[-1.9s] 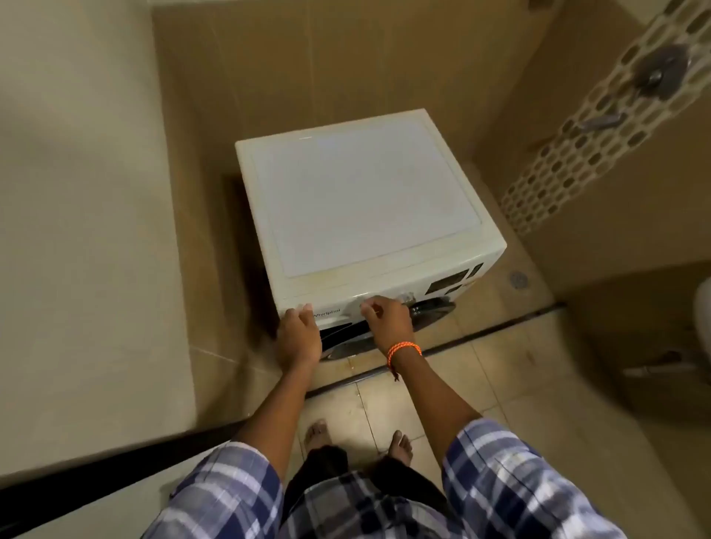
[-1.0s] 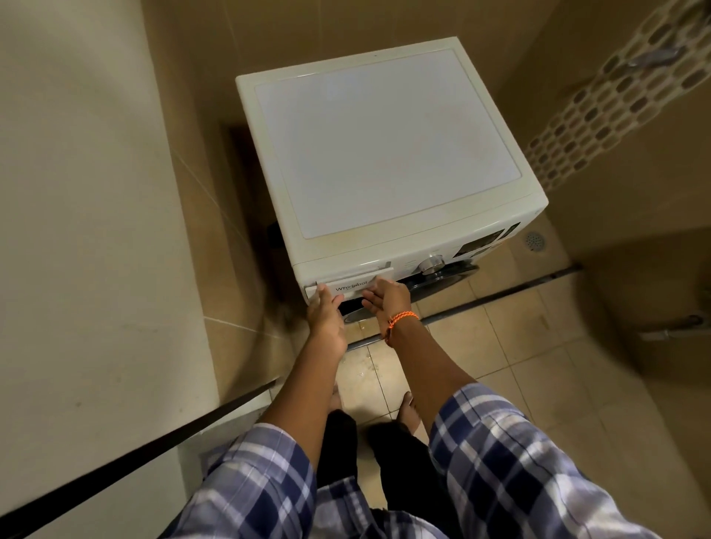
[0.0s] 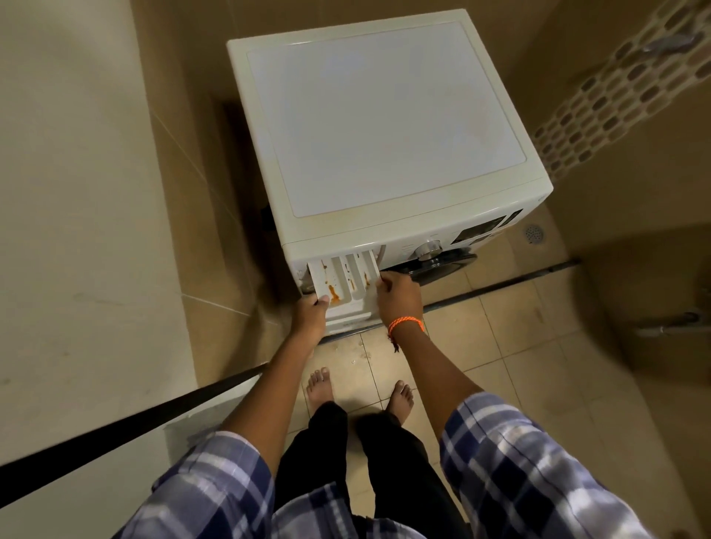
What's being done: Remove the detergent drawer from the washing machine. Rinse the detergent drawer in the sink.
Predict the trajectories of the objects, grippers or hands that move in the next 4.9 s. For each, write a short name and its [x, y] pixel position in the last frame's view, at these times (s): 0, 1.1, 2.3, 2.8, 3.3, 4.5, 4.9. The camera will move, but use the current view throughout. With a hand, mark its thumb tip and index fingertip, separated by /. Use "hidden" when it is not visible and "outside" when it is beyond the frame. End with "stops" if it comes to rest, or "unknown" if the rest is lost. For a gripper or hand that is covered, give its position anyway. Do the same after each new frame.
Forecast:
white detergent drawer: [345, 286] [348, 311] outside outside outside outside outside
left hand: [325, 298]/[326, 297] [328, 315]/[330, 310] [689, 344]/[687, 346] outside outside outside outside
right hand: [383, 285]/[375, 295] [387, 311]/[375, 278] outside outside outside outside outside

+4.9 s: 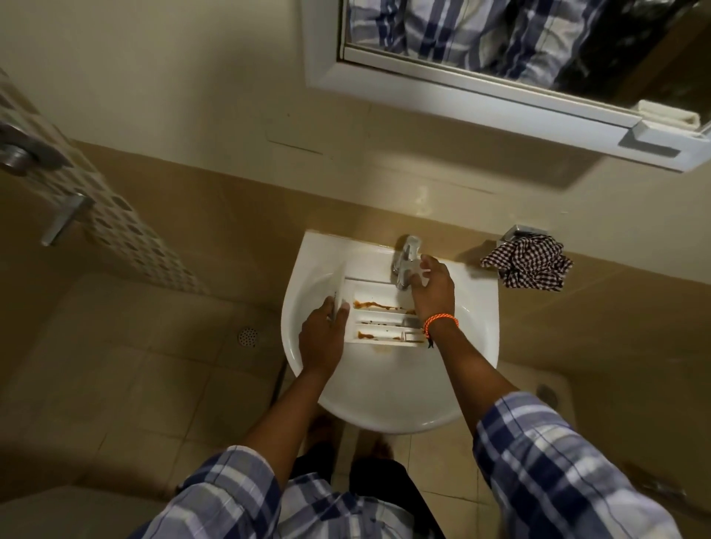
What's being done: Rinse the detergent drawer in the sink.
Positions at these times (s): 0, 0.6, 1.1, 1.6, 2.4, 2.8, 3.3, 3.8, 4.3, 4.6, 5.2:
white detergent drawer: [383, 316] [384, 310] [384, 309] [383, 309] [393, 315] [394, 314] [395, 315] [397, 310] [396, 312] [400, 313] [387, 315]
left hand: [341, 303]/[331, 297] [346, 302]/[347, 319] [344, 302]/[350, 318] [343, 303]/[349, 315] [350, 310]/[351, 318] [360, 300]/[346, 297] [360, 310]/[347, 302] [355, 304]/[352, 302] [357, 302]/[356, 307] [354, 306]/[355, 314] [347, 310]/[341, 304]
right hand: [413, 274]/[422, 259] [411, 258]/[419, 249] [418, 258]/[424, 247] [417, 282]/[421, 267] [425, 306]/[408, 301] [380, 302]/[374, 300] [380, 303]/[376, 305] [408, 301]/[399, 299] [409, 302]/[405, 306] [367, 306]/[367, 310] [387, 306]/[379, 315]

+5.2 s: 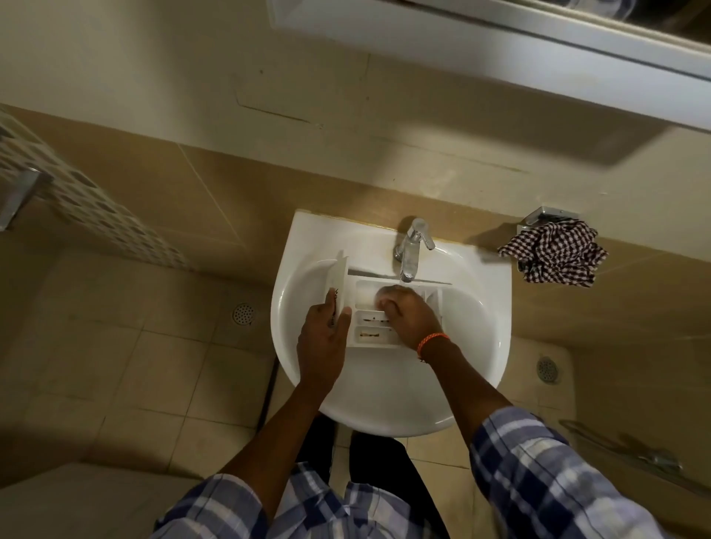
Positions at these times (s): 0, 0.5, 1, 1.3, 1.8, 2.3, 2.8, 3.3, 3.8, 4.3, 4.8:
left hand: [343, 307]/[337, 298] [345, 306]/[343, 294] [348, 305]/[343, 290] [343, 307]/[342, 294] [346, 306]/[340, 294] [343, 306]/[340, 294] [341, 302]/[339, 290] [342, 303]/[341, 292] [341, 302]/[335, 287] [340, 306]/[332, 289] [338, 304]/[328, 287]
right hand: [388, 299]/[380, 308] [406, 291]/[399, 296] [415, 289]/[409, 293] [413, 292]/[406, 295] [404, 297]/[390, 297] [409, 297]/[396, 300] [429, 293]/[422, 283] [403, 300]/[382, 293] [398, 290]/[406, 293] [409, 292]/[412, 300] [378, 306]/[380, 289]

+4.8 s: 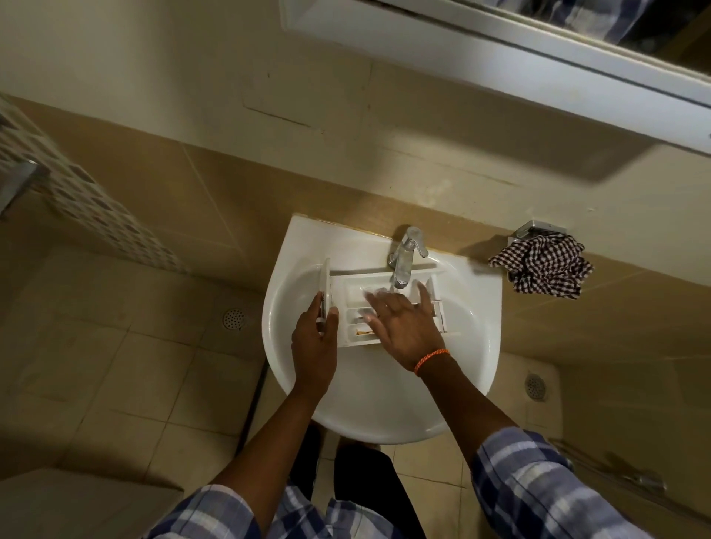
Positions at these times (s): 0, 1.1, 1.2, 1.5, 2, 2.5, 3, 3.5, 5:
white detergent drawer: [381, 307] [379, 314] [381, 316] [379, 314] [373, 318] [356, 313] [338, 293] [380, 286] [394, 324]
left hand: [331, 306]/[321, 290] [331, 309]/[322, 293] [333, 312]/[329, 297] [330, 311]/[326, 296] [335, 308]/[322, 292] [331, 303]/[312, 282] [346, 310]/[334, 264] [391, 332]/[406, 298] [339, 301]/[341, 306]
right hand: [370, 311]/[373, 295] [383, 304]/[384, 308] [403, 300]/[401, 306] [373, 303]/[372, 304] [397, 308]/[393, 313] [382, 321]/[368, 314] [384, 291]/[376, 247] [375, 328]/[394, 246] [437, 336]/[445, 331]

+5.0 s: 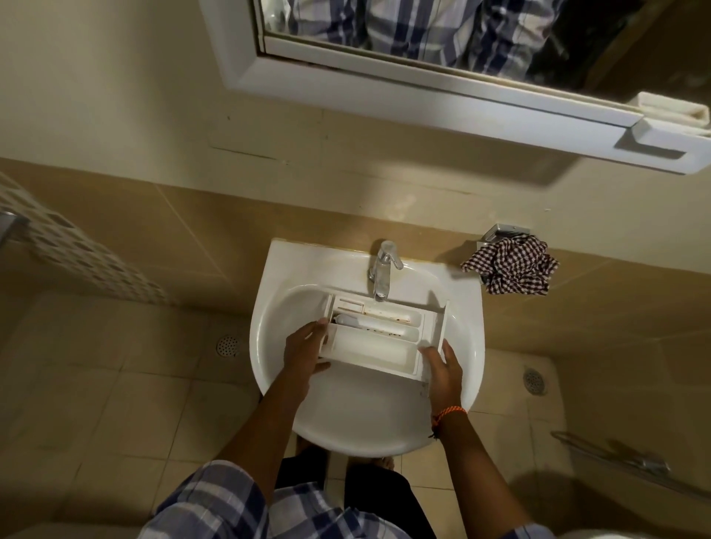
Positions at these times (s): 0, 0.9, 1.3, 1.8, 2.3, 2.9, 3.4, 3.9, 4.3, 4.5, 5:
white detergent drawer: [379, 337] [368, 324] [365, 321] [368, 323] [362, 322] [365, 325] [369, 329] [371, 323] [368, 320] [367, 319] [378, 310]
left hand: [323, 320]/[326, 324] [315, 310]/[320, 315] [314, 309]/[321, 310] [323, 316]/[330, 322] [317, 308]/[323, 315] [316, 319]/[325, 323] [320, 325]/[331, 326] [321, 314]/[331, 320] [320, 310]/[329, 317] [324, 300]/[329, 309] [331, 287]/[335, 301]
right hand: [420, 344]/[429, 337] [371, 328]/[376, 308] [365, 331]/[358, 299] [388, 328]/[386, 314] [384, 323]/[381, 305] [374, 320]/[376, 315] [366, 328]/[369, 310] [360, 322]/[366, 307] [370, 329]/[367, 302] [376, 325]/[383, 305] [365, 335]/[370, 300]

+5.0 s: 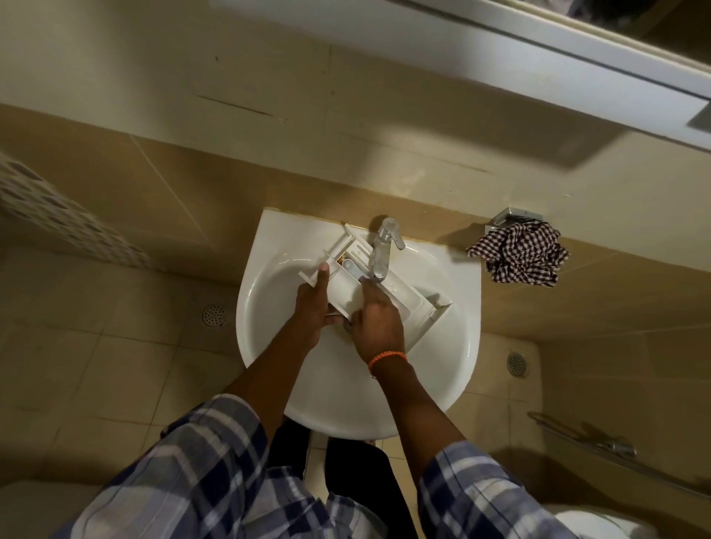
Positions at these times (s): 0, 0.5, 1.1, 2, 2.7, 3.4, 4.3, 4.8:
white detergent drawer: [374, 291] [378, 294] [367, 296] [356, 303] [340, 304] [359, 320] [331, 314] [342, 297]
left hand: [326, 264]/[329, 279] [330, 276]/[340, 289] [315, 281]/[322, 289] [306, 283]/[304, 282] [298, 280]/[292, 277] [310, 316]/[328, 326] [291, 277]/[279, 280] [366, 295]/[316, 278]
right hand: [360, 316]/[367, 280] [383, 315]/[382, 297] [357, 317]/[354, 289] [392, 298]/[378, 291] [396, 299]/[381, 295] [405, 293]/[402, 295] [376, 318]/[357, 306] [360, 304]/[352, 283]

